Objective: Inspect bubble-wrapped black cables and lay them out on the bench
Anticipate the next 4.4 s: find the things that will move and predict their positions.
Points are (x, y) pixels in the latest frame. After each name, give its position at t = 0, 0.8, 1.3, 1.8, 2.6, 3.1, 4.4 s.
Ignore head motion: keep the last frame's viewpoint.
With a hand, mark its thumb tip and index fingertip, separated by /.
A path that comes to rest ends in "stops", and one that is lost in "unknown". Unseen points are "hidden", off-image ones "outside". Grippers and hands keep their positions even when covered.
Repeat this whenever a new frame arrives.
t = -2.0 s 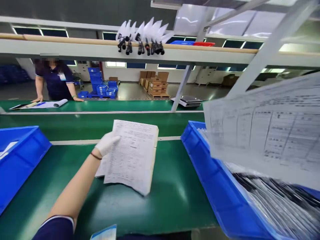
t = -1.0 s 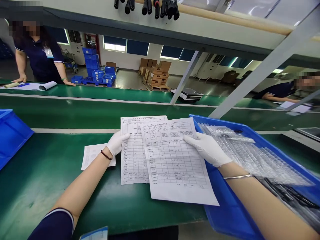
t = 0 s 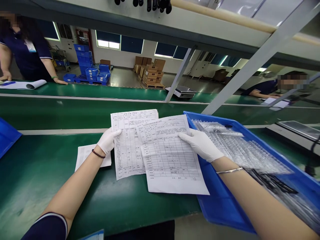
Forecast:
left hand: (123, 130)/(125, 124) (120, 128)/(121, 123) (121, 128)/(122, 122) (120, 128)/(121, 122) (119, 127)/(119, 121) stops

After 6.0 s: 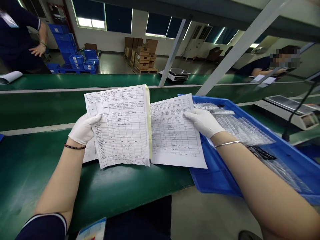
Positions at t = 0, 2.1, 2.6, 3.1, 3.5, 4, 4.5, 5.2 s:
printed form with yellow copy sheet: (121, 127) (128, 133) (128, 133) (127, 133) (126, 133) (125, 134) (127, 135) (130, 138)
left hand: (104, 115)/(104, 104) (112, 119)/(115, 112) (112, 119)/(115, 112) (112, 118)/(114, 112) (112, 119)/(114, 112) (111, 118)/(113, 112) (112, 119)/(114, 112) (114, 120)/(118, 114)

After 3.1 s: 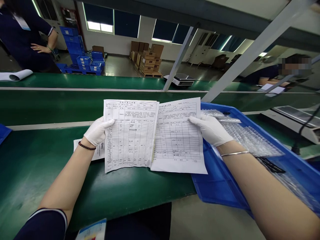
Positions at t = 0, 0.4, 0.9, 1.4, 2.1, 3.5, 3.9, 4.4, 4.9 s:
printed form with yellow copy sheet: (130, 135) (130, 135) (129, 136) (130, 137) (134, 141) (134, 141) (131, 138) stops
right hand: (188, 118)/(184, 118) (188, 117)/(185, 117) (190, 117)/(185, 117) (190, 116)/(186, 115) (188, 115)/(185, 115) (188, 119)/(184, 112) stops

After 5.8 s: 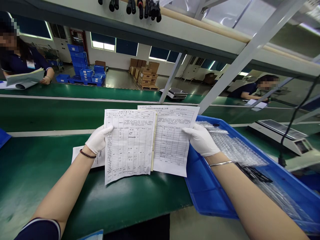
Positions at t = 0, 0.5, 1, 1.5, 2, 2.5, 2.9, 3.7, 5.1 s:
printed form with yellow copy sheet: (130, 144) (130, 145) (130, 145) (131, 146) (132, 147) (130, 146) (130, 146) (143, 146) (147, 152)
white printed form sheet: (170, 139) (170, 141) (170, 141) (171, 140) (172, 140) (171, 140) (171, 141) (153, 106) (143, 107)
left hand: (114, 126)/(119, 121) (115, 127)/(119, 122) (115, 127)/(119, 121) (115, 127)/(120, 123) (116, 127)/(120, 123) (115, 127)/(119, 122) (115, 127)/(119, 122) (123, 130)/(123, 127) (128, 135)/(127, 126)
right hand: (180, 127)/(178, 122) (179, 128)/(177, 123) (178, 127)/(176, 123) (179, 127)/(178, 122) (179, 127)/(177, 122) (180, 128)/(178, 122) (180, 128)/(177, 122) (168, 133)/(155, 134) (162, 138)/(159, 135)

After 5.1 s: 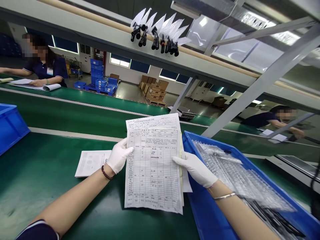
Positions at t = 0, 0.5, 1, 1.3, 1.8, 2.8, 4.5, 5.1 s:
printed form with yellow copy sheet: (154, 169) (155, 168) (154, 167) (155, 167) (154, 169) (176, 156) (272, 146) outside
white printed form sheet: (155, 122) (156, 122) (156, 122) (156, 121) (155, 123) (185, 111) outside outside
left hand: (138, 147)/(137, 138) (138, 146)/(133, 129) (137, 146)/(133, 129) (135, 144)/(130, 128) (131, 138)/(128, 128) (128, 137)/(128, 133) stops
right hand: (171, 156)/(167, 153) (171, 155)/(167, 154) (171, 155)/(166, 154) (171, 155)/(166, 153) (171, 155)/(166, 154) (195, 146)/(191, 143) (282, 166)/(283, 167) (241, 161)/(236, 159)

